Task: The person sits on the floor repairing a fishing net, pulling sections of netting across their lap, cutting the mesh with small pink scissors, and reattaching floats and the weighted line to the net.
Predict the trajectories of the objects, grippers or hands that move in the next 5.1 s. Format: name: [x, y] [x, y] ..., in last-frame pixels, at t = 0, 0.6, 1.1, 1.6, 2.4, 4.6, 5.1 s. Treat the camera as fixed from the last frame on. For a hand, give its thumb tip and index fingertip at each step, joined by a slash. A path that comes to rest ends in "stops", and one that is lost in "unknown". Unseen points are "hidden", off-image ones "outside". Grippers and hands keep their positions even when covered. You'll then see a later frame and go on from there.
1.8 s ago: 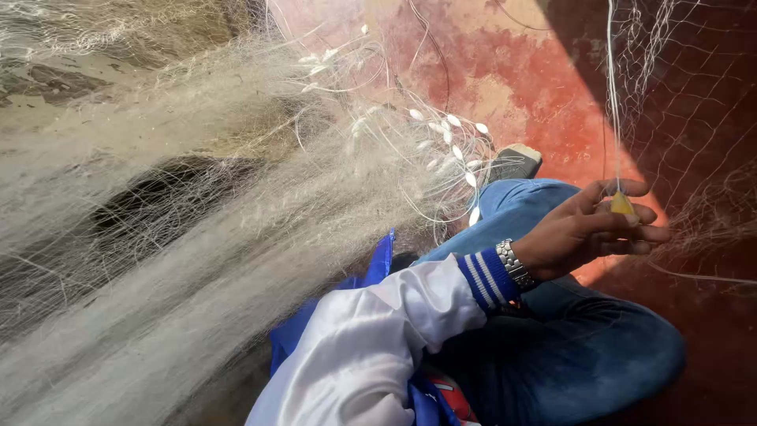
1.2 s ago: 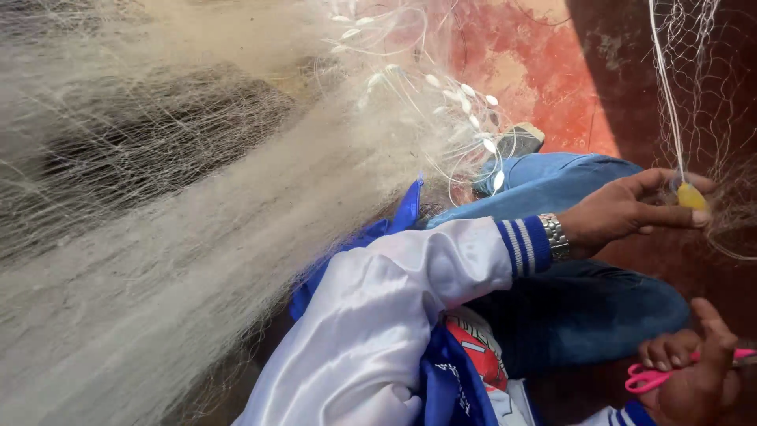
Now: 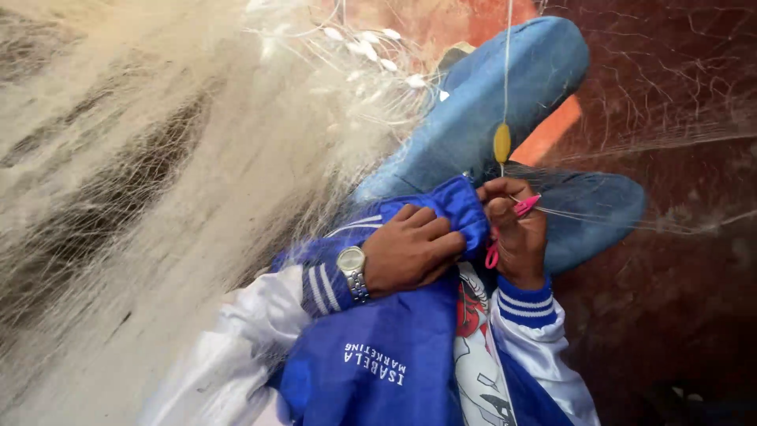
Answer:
fishing net with yellow floats: [580, 130] [567, 141] [554, 147] [566, 142] [644, 82] hidden hidden
beige net bundle with white floats: [189, 178] [189, 178] [189, 178] [198, 166] [119, 135] outside outside
left hand: [461, 253]/[454, 243] [455, 195]/[460, 177] [452, 190]/[461, 182] [370, 152]/[367, 113] [324, 142]/[319, 130] unknown
right hand: [496, 196]/[494, 186] [479, 205]/[493, 195] [469, 211]/[479, 197] [479, 210]/[489, 198] [495, 203]/[504, 190] unknown

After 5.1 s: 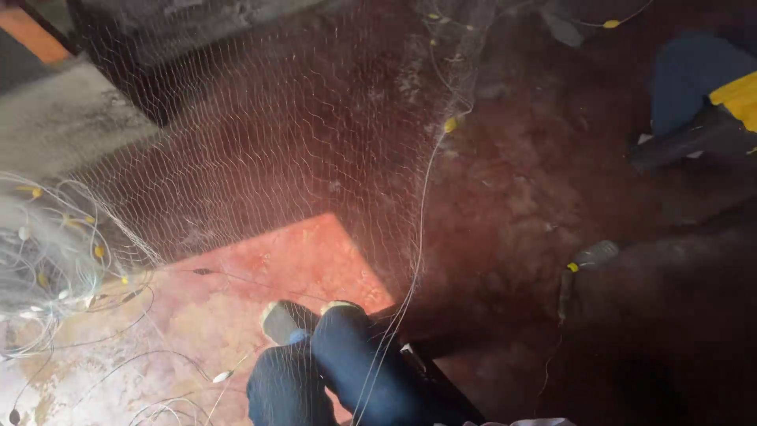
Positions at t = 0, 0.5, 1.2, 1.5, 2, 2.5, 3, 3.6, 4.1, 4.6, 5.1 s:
small pink scissors: hidden [482, 352] outside outside [410, 400] [419, 420] outside [565, 396] [598, 384] [527, 356] outside
fishing net with yellow floats: hidden [526, 195] [339, 299] [305, 305] [291, 297] [294, 313] [352, 339] [390, 308] [401, 290] [316, 361] [297, 385]

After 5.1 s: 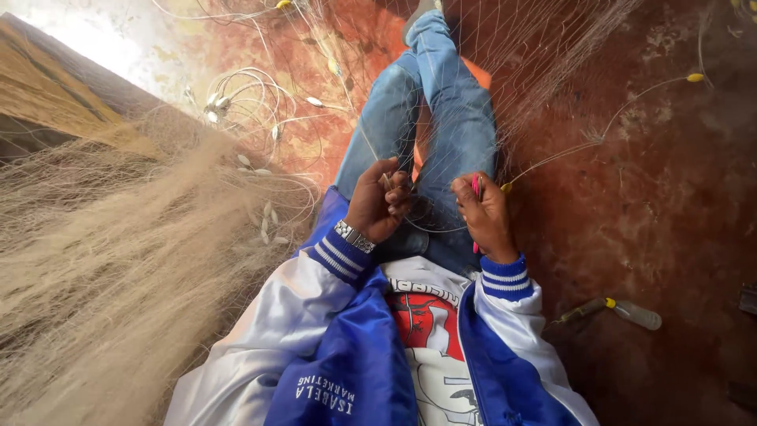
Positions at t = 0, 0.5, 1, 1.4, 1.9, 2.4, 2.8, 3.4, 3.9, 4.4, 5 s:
small pink scissors: [477, 213] [470, 208] [506, 177] [515, 213] [578, 310] [584, 299] [487, 238] hidden hidden [532, 180] [526, 230]
pink netting needle: hidden hidden hidden hidden hidden [612, 278] [484, 228] [430, 228] [430, 226] [473, 303] [473, 303]
fishing net with yellow floats: [479, 118] [502, 114] [496, 100] [523, 100] [564, 140] [545, 151] [515, 129] [496, 124] [509, 115] [536, 83] [570, 111]
left hand: [394, 163]/[392, 173] [403, 158]/[404, 169] [409, 159]/[410, 169] [400, 144]/[405, 155] [450, 129]/[449, 130] [430, 104]/[481, 103] [426, 119]/[438, 114] [418, 115]/[431, 109] [424, 120]/[433, 116] [433, 121]/[446, 120] [462, 115]/[470, 119]
right hand: [458, 180]/[455, 184] [458, 175]/[472, 154] [509, 134]/[538, 113] [506, 177]/[502, 188] [579, 275]/[570, 287] [612, 266]/[609, 262] [489, 245]/[490, 236] [440, 237]/[442, 232] [438, 226]/[436, 227] [525, 141]/[525, 118] [512, 214]/[507, 216]

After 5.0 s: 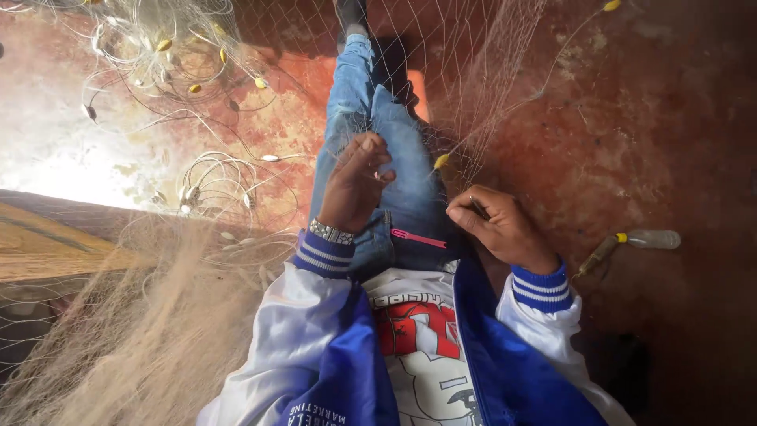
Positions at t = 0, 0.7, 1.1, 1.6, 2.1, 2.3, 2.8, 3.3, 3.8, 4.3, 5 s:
small pink scissors: [465, 225] [476, 300] [475, 322] [472, 321] [480, 312] [555, 326] [525, 311] [500, 279] [507, 288] [509, 279] [504, 304]
fishing net with yellow floats: [461, 101] [466, 184] [472, 189] [480, 185] [477, 172] [462, 188] [483, 198] [475, 199] [480, 198] [484, 195] [486, 184]
left hand: [368, 140]/[378, 139] [436, 220]/[447, 202] [392, 213]/[414, 226] [419, 233]/[399, 215] [414, 240]/[384, 219] [420, 257]/[387, 232] [435, 276]/[403, 250] [433, 275]/[402, 250] [434, 279]/[401, 253] [437, 279]/[407, 254] [446, 271]/[401, 247]
right hand: [451, 212]/[448, 214] [462, 300]/[445, 286] [457, 319]/[437, 299] [451, 326]/[437, 303] [482, 321]/[456, 287] [589, 302]/[540, 260] [509, 276]/[502, 264] [507, 270]/[492, 252] [487, 264]/[491, 248] [493, 254]/[497, 242] [480, 283]/[484, 271]

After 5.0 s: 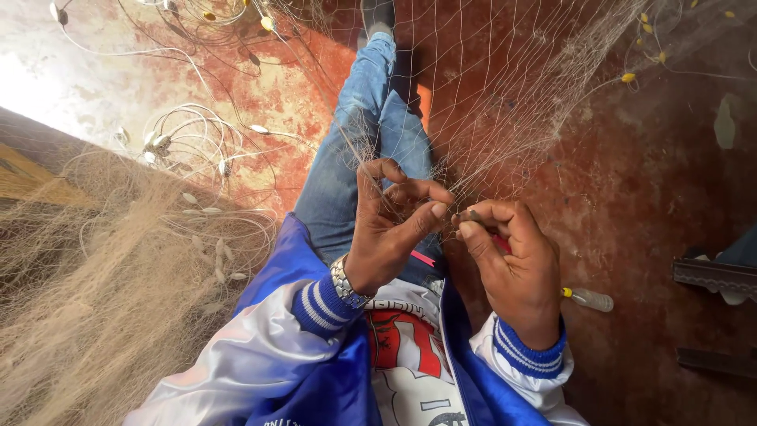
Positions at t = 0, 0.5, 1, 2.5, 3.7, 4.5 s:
small pink scissors: [491, 234] [478, 234] [420, 262] hidden [423, 262] [423, 262]
pink netting needle: [422, 258] [422, 258] [422, 258] [408, 241] [483, 236] [459, 209]
fishing net with yellow floats: [497, 124] [491, 127] [467, 147] [464, 146] [492, 154] [480, 153]
left hand: [439, 205]/[401, 175] [441, 213]/[406, 184] [401, 158]/[382, 140] [394, 163]/[399, 155] [398, 189]/[400, 191] [437, 211]/[401, 205]
right hand: [468, 221]/[473, 212] [454, 219]/[454, 203] [419, 266]/[414, 254] [401, 239]/[406, 239] [492, 254]/[494, 239] [477, 217]/[482, 205]

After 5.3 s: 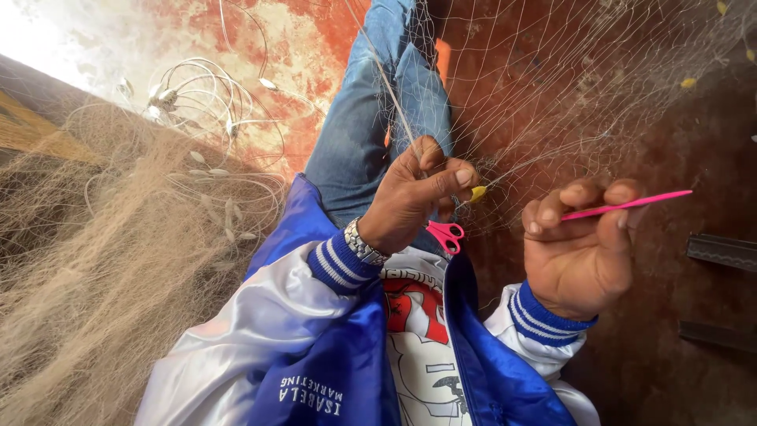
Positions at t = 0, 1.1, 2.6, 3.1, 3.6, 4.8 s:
pink netting needle: [621, 206] [516, 205] [530, 205] [509, 187] [505, 182] [502, 207]
left hand: [459, 178]/[426, 169] [474, 182]/[433, 174] [472, 180]/[430, 170] [469, 179]/[430, 167] [475, 186]/[434, 176] [475, 187]/[439, 179]
right hand: [619, 219]/[618, 195] [485, 186]/[491, 178] [497, 185]/[500, 177] [501, 181]/[500, 174] [508, 200]/[519, 159] [505, 210]/[504, 191]

